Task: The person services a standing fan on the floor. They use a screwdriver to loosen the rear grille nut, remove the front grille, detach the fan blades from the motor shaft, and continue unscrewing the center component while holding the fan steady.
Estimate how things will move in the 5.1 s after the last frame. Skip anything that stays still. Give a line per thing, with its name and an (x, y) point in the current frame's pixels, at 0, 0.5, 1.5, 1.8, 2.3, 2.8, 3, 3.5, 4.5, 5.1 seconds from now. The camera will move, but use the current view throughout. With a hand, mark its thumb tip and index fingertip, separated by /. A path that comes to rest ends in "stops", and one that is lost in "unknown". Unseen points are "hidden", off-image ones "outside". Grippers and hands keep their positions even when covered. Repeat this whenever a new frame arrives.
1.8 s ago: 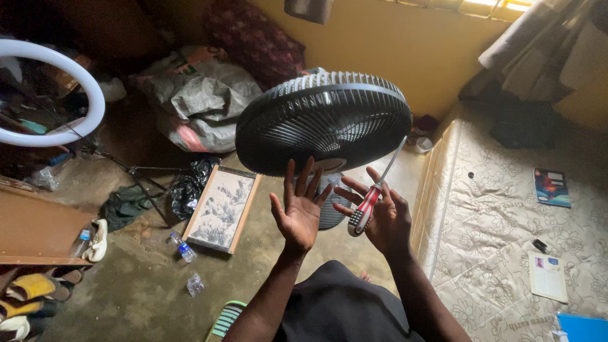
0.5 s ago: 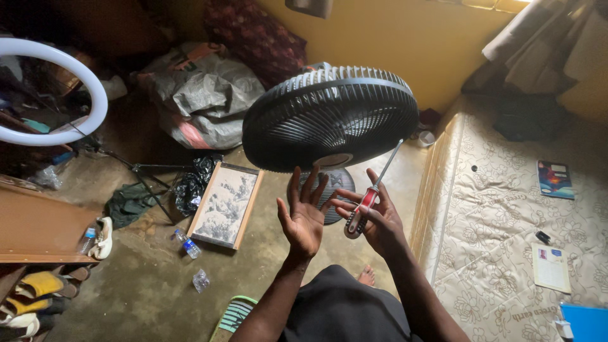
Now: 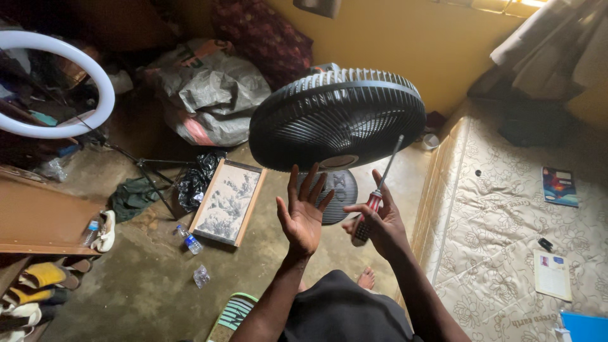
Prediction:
red-handled screwdriver: (374, 199) (398, 160) (392, 156) (393, 157) (394, 153) (393, 153) (393, 154) (394, 154) (382, 158) (341, 166)
black standing fan: (336, 103) (336, 103) (335, 101) (334, 101) (335, 100) (332, 101) (333, 101) (332, 101) (329, 102) (318, 103)
left hand: (274, 197)/(295, 166) (361, 132)/(362, 97) (367, 116)/(382, 87) (368, 115)/(382, 88) (368, 114)/(382, 88) (364, 112)/(379, 85) (365, 114)/(379, 87) (364, 117)/(376, 92) (367, 119)/(372, 93) (335, 124)/(345, 99)
right hand: (366, 208)/(375, 174) (399, 179)/(401, 148) (396, 167)/(394, 139) (398, 167)/(395, 139) (392, 173)/(405, 141) (404, 169)/(413, 143) (412, 158)/(391, 158) (403, 161)/(392, 163) (385, 165)/(378, 156) (336, 176)/(334, 157)

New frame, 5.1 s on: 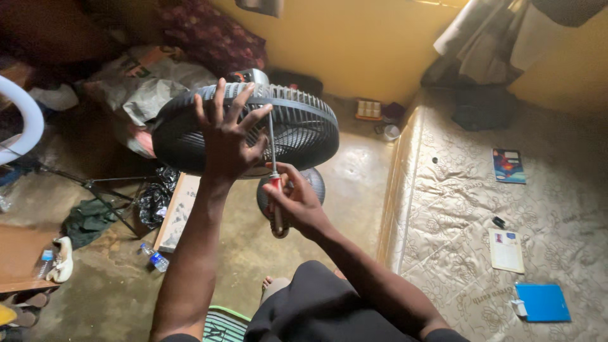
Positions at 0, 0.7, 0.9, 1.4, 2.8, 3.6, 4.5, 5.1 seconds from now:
red-handled screwdriver: (275, 177) (328, 200) (358, 206) (370, 202) (347, 189) (349, 193) stops
left hand: (265, 134)/(269, 107) (279, 131)/(279, 126) (286, 128)/(277, 130) (375, 152)/(379, 133) (350, 145)/(346, 142) (352, 154)/(349, 148) stops
right hand: (268, 188)/(268, 167) (322, 205)/(316, 194) (354, 209)/(358, 192) (368, 210)/(366, 205) (346, 196)/(343, 189) (345, 201)/(347, 194) (352, 200)/(337, 197) (348, 193)/(340, 192)

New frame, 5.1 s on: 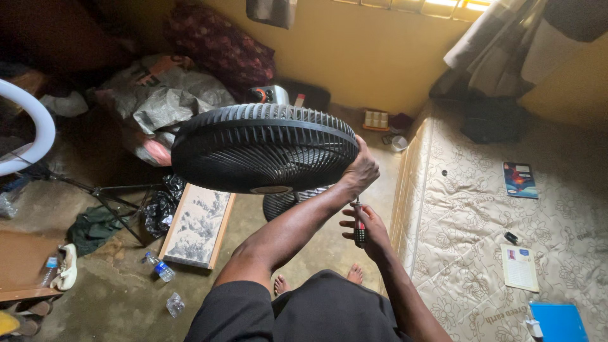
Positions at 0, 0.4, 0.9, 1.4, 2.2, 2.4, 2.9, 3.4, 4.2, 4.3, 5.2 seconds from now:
red-handled screwdriver: (358, 211) (359, 211) (381, 216) (377, 158) (377, 176) (377, 193) (391, 226) (391, 294) (391, 284) (389, 277) (369, 250)
round black front fan grille: (265, 160) (265, 160) (265, 160) (275, 157) (287, 196) (299, 215) (326, 225) (343, 230) (350, 236) (352, 231) (354, 221)
left hand: (367, 168)/(362, 163) (367, 171)/(362, 165) (382, 180)/(386, 173) (193, 173)/(189, 164) (212, 207)/(200, 194) (216, 225)/(215, 212) (274, 251)/(266, 237) (303, 246)/(284, 230) (317, 254)/(304, 236) (319, 246)/(306, 232) (336, 237)/(323, 227)
right hand: (360, 208)/(351, 207) (367, 204)/(356, 207) (373, 209)/(371, 217) (354, 167)/(379, 135) (352, 204)/(371, 175) (360, 224)/(374, 196) (383, 227)/(393, 207) (385, 267)/(398, 262) (380, 275)/(386, 277) (379, 266)/(386, 269) (364, 251)/(370, 247)

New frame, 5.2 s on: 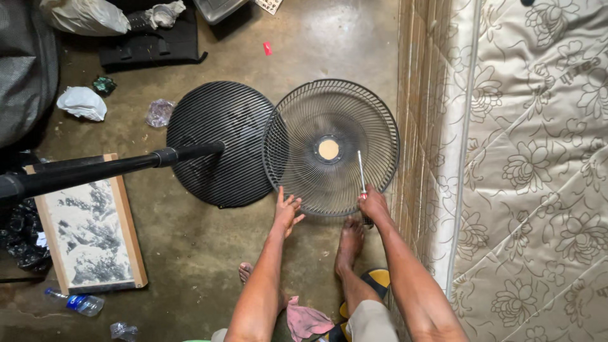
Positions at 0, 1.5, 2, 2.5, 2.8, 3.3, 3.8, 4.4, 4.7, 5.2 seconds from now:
red-handled screwdriver: (363, 188) hidden hidden outside (304, 303) (330, 192) (335, 170) (330, 181) stops
left hand: (304, 193)/(279, 178) outside outside outside (321, 282)/(313, 241) (344, 209)/(325, 187) (338, 190)/(320, 171) (220, 292)/(212, 253) outside outside

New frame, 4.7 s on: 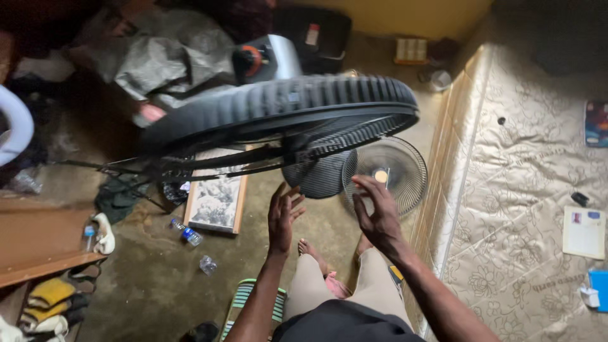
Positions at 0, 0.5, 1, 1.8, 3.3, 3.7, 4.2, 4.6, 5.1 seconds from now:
dark plastic fan blades: (296, 145) (296, 145) (296, 145) (292, 138) (299, 126) (303, 131) (301, 131) (305, 127) (305, 126)
left hand: (286, 198)/(283, 181) (264, 206)/(265, 186) (289, 204)/(290, 186) (290, 169)/(289, 158) (292, 158)/(277, 142) (293, 175)/(285, 160) (296, 179)/(296, 167) stops
right hand: (354, 197)/(354, 177) (323, 207)/(335, 197) (321, 207)/(318, 187) (311, 136)/(287, 139) (295, 155)/(305, 142) (330, 162)/(339, 147) (302, 180)/(306, 174) (300, 154)/(307, 147) (299, 152)/(306, 147)

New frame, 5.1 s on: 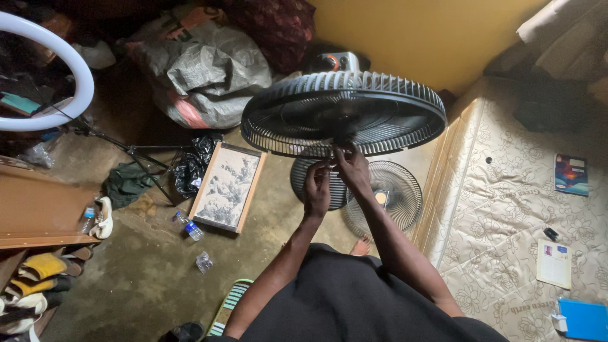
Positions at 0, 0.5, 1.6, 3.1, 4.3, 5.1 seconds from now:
dark plastic fan blades: (342, 128) (341, 129) (343, 126) (335, 125) (337, 113) (336, 122)
left hand: (328, 170)/(326, 161) (325, 164)/(319, 150) (336, 158)/(323, 135) (322, 137)/(335, 145) (326, 118)/(324, 119) (324, 131)/(327, 127)
right hand: (335, 147)/(339, 146) (336, 146)/(339, 147) (352, 147)/(363, 130) (341, 134)/(328, 140) (332, 130)/(333, 123) (334, 142)/(332, 138)

